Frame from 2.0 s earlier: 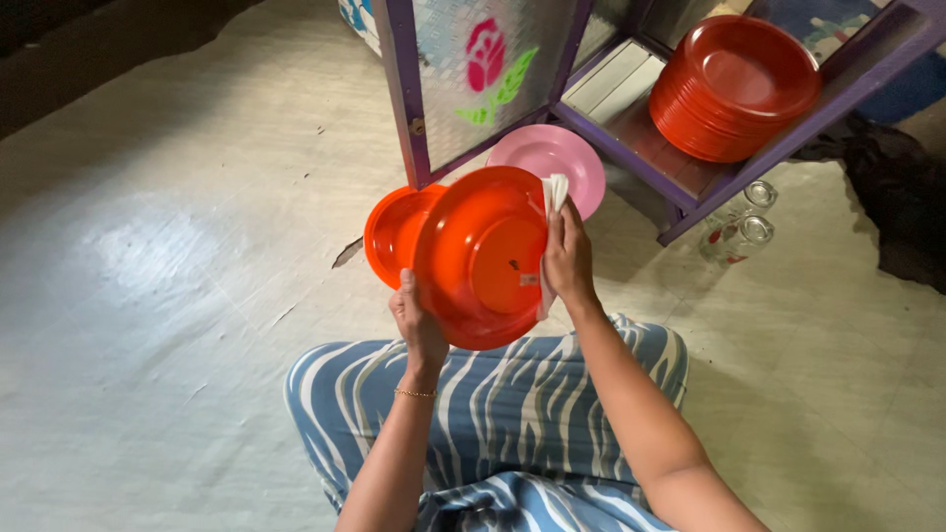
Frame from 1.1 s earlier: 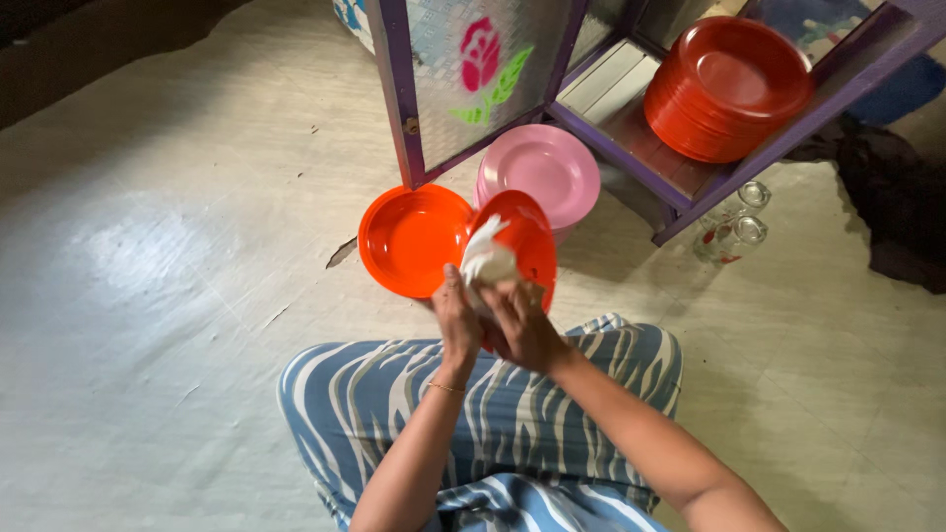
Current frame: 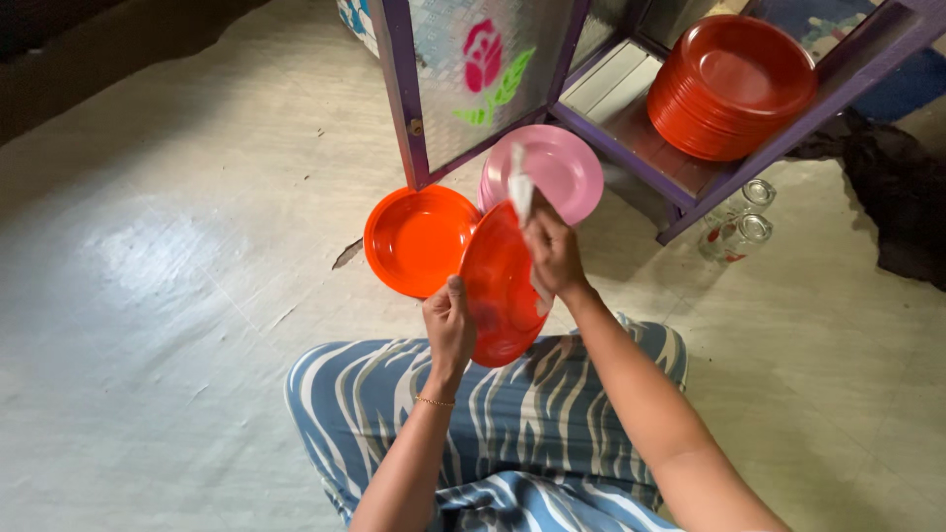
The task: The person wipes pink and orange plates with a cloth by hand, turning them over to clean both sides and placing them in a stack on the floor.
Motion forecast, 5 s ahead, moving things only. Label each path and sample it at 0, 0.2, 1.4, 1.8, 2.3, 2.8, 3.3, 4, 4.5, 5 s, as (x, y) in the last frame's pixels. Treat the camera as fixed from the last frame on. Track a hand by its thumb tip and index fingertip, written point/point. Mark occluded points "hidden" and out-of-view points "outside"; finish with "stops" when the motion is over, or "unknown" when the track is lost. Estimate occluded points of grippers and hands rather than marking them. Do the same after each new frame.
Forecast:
orange plastic plate: (500, 284) (498, 269) (449, 257) (492, 290) (447, 246) (516, 267) (458, 257) (484, 259) (491, 274) (467, 253)
white wiping cloth: (522, 192) (551, 232) (527, 257) (499, 187) (494, 356) (464, 220) (547, 245) (546, 234) (535, 216) (460, 314)
left hand: (453, 279)/(463, 314) (438, 278)/(448, 316) (371, 285)/(408, 285) (425, 278)/(433, 317) (373, 276)/(406, 265) (432, 279)/(463, 287) (371, 271)/(408, 264) (420, 282)/(443, 316) (419, 281)/(441, 306) (381, 275)/(413, 269)
right hand: (524, 233)/(518, 238) (553, 243)/(545, 226) (541, 286)/(514, 282) (508, 241)/(501, 228) (497, 347)/(490, 327) (465, 269)/(459, 245) (562, 278)/(548, 269) (549, 255)/(543, 236) (535, 247)/(536, 224) (498, 343)/(475, 331)

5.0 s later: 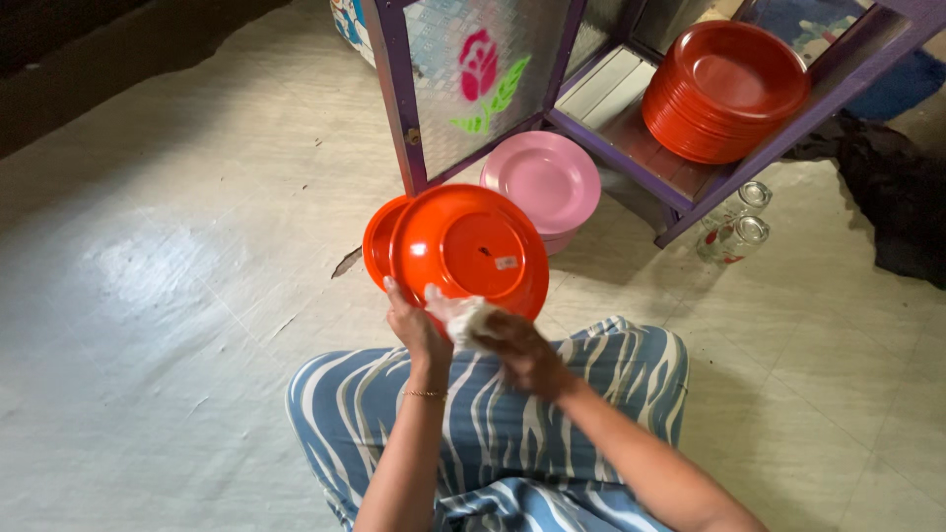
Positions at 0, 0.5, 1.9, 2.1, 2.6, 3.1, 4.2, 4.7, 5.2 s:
orange plastic plate: (469, 257) (522, 274) (519, 253) (517, 236) (566, 158) (741, 66) stops
orange plastic plate: (380, 244) (380, 244) (380, 244) (380, 244) (380, 244) (380, 244) (482, 273) (464, 289) (529, 320)
white wiping cloth: (463, 318) (430, 278) hidden (563, 295) (569, 220) (599, 166) (496, 213) (532, 253) (491, 242)
left hand: (384, 280)/(416, 273) (437, 285)/(453, 278) (526, 313)/(521, 307) (514, 288)/(520, 279) (534, 239)/(548, 211) (525, 244)/(531, 226) (487, 337)/(485, 312) (458, 359)/(458, 332) (502, 391)/(509, 351)
right hand: (500, 346)/(478, 335) (482, 303)/(466, 274) (526, 295)/(508, 287) (565, 268)/(540, 265) (584, 199)/(561, 191) (615, 162)/(594, 151) (491, 261)/(500, 226) (563, 294)/(537, 283) (497, 256)/(494, 228)

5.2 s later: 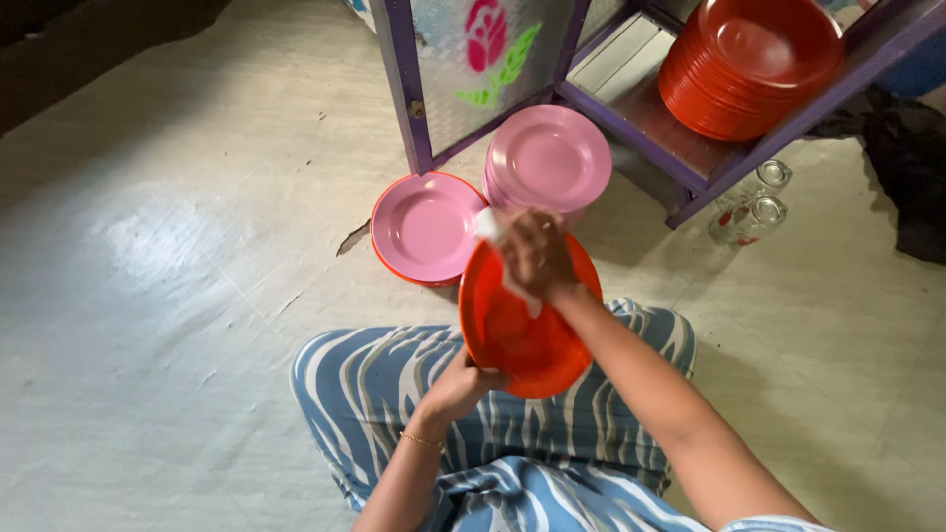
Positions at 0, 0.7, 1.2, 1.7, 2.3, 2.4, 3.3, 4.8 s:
orange plastic plate: (529, 313) (487, 269) (465, 262) (541, 300) (471, 252) (456, 245) (487, 272) (525, 277)
white wiping cloth: (492, 229) (554, 214) (492, 302) (429, 296) (529, 344) (553, 346) (535, 256) (463, 241)
left hand: (504, 381)/(512, 341) (486, 353)/(482, 323) (457, 347)/(457, 315) (497, 376)/(511, 345) (487, 337)/(482, 320) (473, 327)/(468, 311) (463, 349)/(471, 326) (500, 359)/(506, 337)
right hand: (498, 244)/(496, 215) (549, 243)/(559, 210) (550, 318)/(512, 321) (476, 336)/(446, 317) (532, 319)/(551, 290) (543, 312)/(549, 293) (583, 277)/(534, 275) (470, 294)/(462, 265)

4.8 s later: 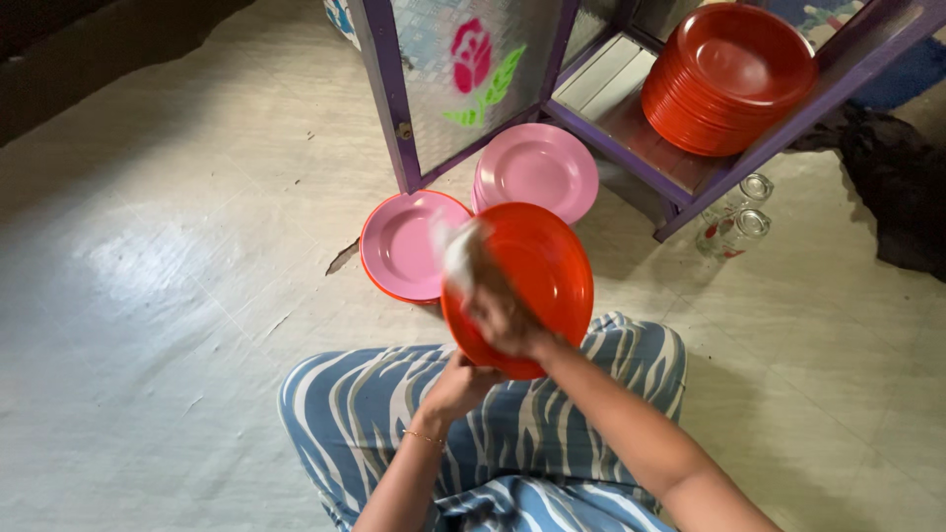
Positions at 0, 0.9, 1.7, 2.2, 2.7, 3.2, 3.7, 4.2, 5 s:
orange plastic plate: (522, 288) (541, 304) (475, 282) (488, 303) (524, 307) (501, 308) (527, 307) (473, 293) (503, 298)
white wiping cloth: (458, 251) (436, 274) (552, 294) (450, 377) (443, 390) (569, 283) (553, 228) (543, 299) (569, 267)
left hand: (496, 369)/(503, 346) (500, 382)/(506, 350) (489, 368)/(483, 341) (482, 412)/(483, 366) (511, 419)/(515, 371) (515, 404)/(511, 375) (520, 399)/(519, 358) (466, 382)/(465, 346) (511, 389)/(508, 350)
right hand: (466, 304)/(458, 275) (461, 334)/(438, 299) (577, 316)/(564, 292) (510, 408)/(474, 393) (502, 419)/(464, 390) (557, 316)/(582, 281) (536, 276)/(546, 238) (591, 314)/(550, 316) (553, 308)/(575, 268)

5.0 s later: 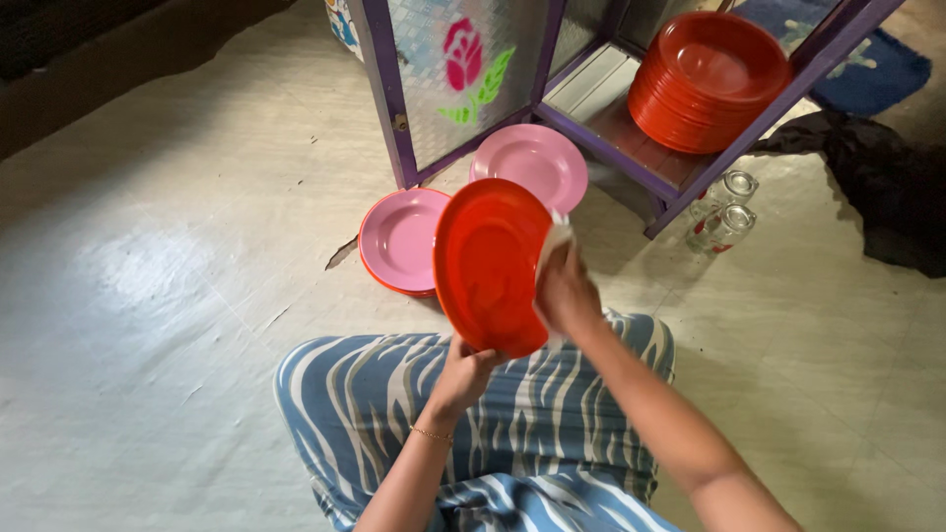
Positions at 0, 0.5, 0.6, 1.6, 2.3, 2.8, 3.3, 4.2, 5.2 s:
orange plastic plate: (494, 267) (513, 267) (526, 274) (528, 252) (498, 283) (438, 234) (508, 244) (498, 287) (493, 275)
white wiping cloth: (556, 239) (542, 196) (498, 206) (466, 235) (489, 190) (499, 328) (454, 220) (495, 194) (511, 182)
left hand: (502, 352)/(499, 317) (504, 350)/(511, 325) (503, 354)/(507, 323) (447, 266)/(482, 272) (467, 274)/(476, 302) (382, 266)/(419, 283) (437, 265)/(461, 291) (459, 279)/(471, 303) (448, 283)/(467, 316)
right hand: (542, 278)/(561, 241) (519, 250)/(524, 209) (484, 262)/(489, 215) (477, 301)/(476, 261) (514, 226)/(512, 195) (511, 337)/(499, 338) (467, 277)/(455, 250) (524, 227)/(513, 213) (508, 223)/(512, 192)

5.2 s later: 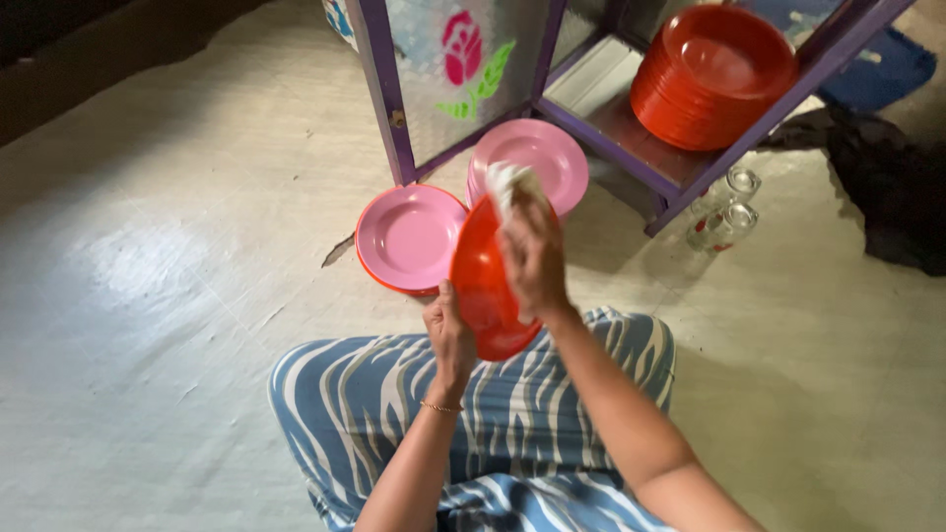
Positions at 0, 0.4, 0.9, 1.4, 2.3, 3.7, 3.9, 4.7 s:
orange plastic plate: (491, 279) (466, 255) (513, 286) (448, 242) (453, 262) (513, 264) (465, 253) (479, 269)
white wiping cloth: (510, 186) (472, 303) (480, 213) (512, 354) (530, 245) (461, 230) (469, 319) (522, 198)
left hand: (445, 287)/(464, 320) (385, 276)/(420, 268) (445, 279)/(464, 314) (387, 278)/(425, 291) (364, 282)/(392, 261) (442, 282)/(466, 300) (382, 278)/(413, 266) (412, 290)/(442, 316)
right hand: (507, 228)/(511, 196) (513, 353)/(475, 336) (504, 267)/(480, 241) (518, 323)/(520, 294) (553, 289)/(535, 276) (474, 289)/(465, 256) (500, 347)/(473, 338) (539, 223)/(532, 203)

